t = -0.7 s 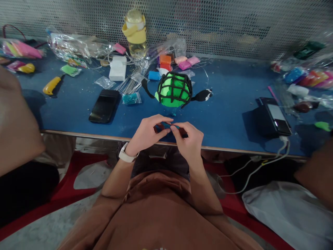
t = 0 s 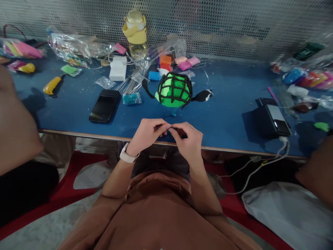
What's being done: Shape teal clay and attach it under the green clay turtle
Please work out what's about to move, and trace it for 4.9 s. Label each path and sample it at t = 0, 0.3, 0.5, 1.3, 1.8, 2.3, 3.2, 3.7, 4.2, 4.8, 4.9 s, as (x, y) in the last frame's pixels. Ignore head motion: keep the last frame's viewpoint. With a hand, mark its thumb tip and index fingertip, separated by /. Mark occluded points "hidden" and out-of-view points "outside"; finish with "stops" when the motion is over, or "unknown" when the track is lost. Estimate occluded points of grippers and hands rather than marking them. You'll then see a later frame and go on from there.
left hand: (170, 125)/(168, 132) (172, 128)/(172, 126) (171, 126)/(172, 127) (170, 127)/(172, 126) (168, 125)/(169, 124) (170, 126)/(171, 125) (170, 128)/(172, 125) (171, 126)/(170, 124) (168, 126)/(169, 125) (169, 125)/(168, 125) (169, 124)/(167, 127)

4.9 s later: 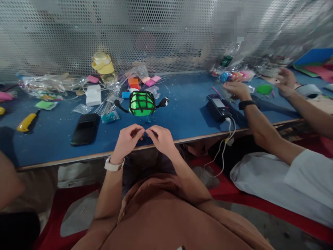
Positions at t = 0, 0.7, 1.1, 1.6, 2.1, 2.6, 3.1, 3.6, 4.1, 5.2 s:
small piece of teal clay: (145, 131) (146, 131) (147, 133) (145, 132) (146, 132) (148, 130) (148, 127) (146, 124) (146, 122) (143, 123)
left hand: (145, 130)/(144, 133) (146, 130)/(146, 135) (146, 129)/(144, 137) (146, 129)/(143, 139) (145, 130)/(142, 141) (146, 131)/(147, 130) (144, 131)/(142, 131) (136, 128)/(136, 124) (137, 127)/(141, 124) (139, 126)/(144, 127)
right hand: (145, 130)/(146, 136) (145, 133)/(145, 133) (144, 134)/(144, 134) (145, 133)/(143, 134) (144, 133)/(145, 136) (149, 130)/(145, 128) (145, 128)/(148, 122) (145, 124)/(149, 124) (145, 124)/(149, 125) (144, 126)/(146, 126)

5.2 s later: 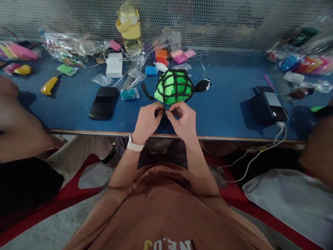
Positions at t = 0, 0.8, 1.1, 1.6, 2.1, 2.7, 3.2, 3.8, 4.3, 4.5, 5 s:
small piece of teal clay: (166, 108) (178, 109) (166, 110) stops
right hand: (167, 111)/(169, 112) (176, 112)/(182, 114) (167, 112)/(170, 113) (165, 111)/(164, 110) stops

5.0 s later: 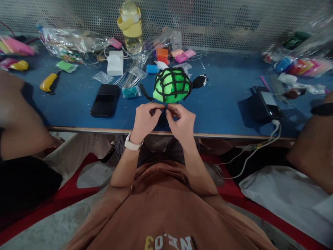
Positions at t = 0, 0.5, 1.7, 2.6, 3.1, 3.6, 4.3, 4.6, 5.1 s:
left hand: (157, 110)/(166, 109) (157, 110)/(166, 110) (160, 109)/(164, 110) (160, 112)/(164, 114) (161, 112)/(165, 111) (158, 112)/(163, 112) (159, 113)/(161, 116) (159, 112)/(161, 113) (160, 110)/(164, 112)
right hand: (168, 110)/(164, 107) (168, 111)/(165, 108) (169, 111)/(165, 110) (169, 111)/(166, 109) (170, 111)/(172, 113) (169, 111)/(172, 114) (169, 112)/(170, 114) (168, 112)/(170, 114) (169, 110)/(167, 110)

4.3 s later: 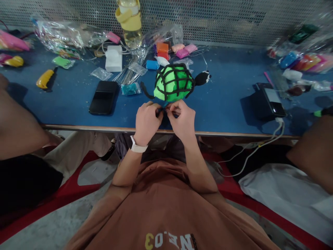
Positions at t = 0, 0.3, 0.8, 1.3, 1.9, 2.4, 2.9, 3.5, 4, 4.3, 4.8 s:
left hand: (159, 111)/(161, 114) (159, 110)/(161, 110) (161, 108)/(164, 110) (161, 106)/(166, 108) (160, 108)/(164, 108) (161, 106)/(166, 108) (162, 107)/(164, 108) (161, 105)/(165, 105) (160, 105)/(163, 107) stops
right hand: (169, 110)/(171, 112) (168, 110)/(170, 111) (169, 108)/(167, 107) (168, 105)/(165, 107) stops

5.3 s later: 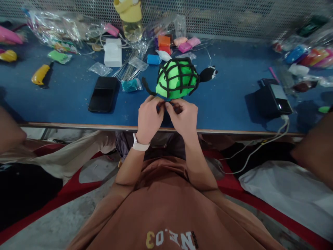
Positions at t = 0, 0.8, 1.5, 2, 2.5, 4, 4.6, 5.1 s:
left hand: (160, 105)/(165, 107) (161, 105)/(163, 110) (161, 106)/(162, 112) (164, 105)/(165, 104) (168, 99)/(165, 106) (164, 101)/(166, 100) stops
right hand: (166, 103)/(165, 105) (163, 98)/(165, 108) (165, 99)/(164, 106) (170, 109)/(166, 109) (169, 110)/(166, 109) (168, 111)/(165, 100) (169, 113)/(166, 101) (167, 114)/(166, 100)

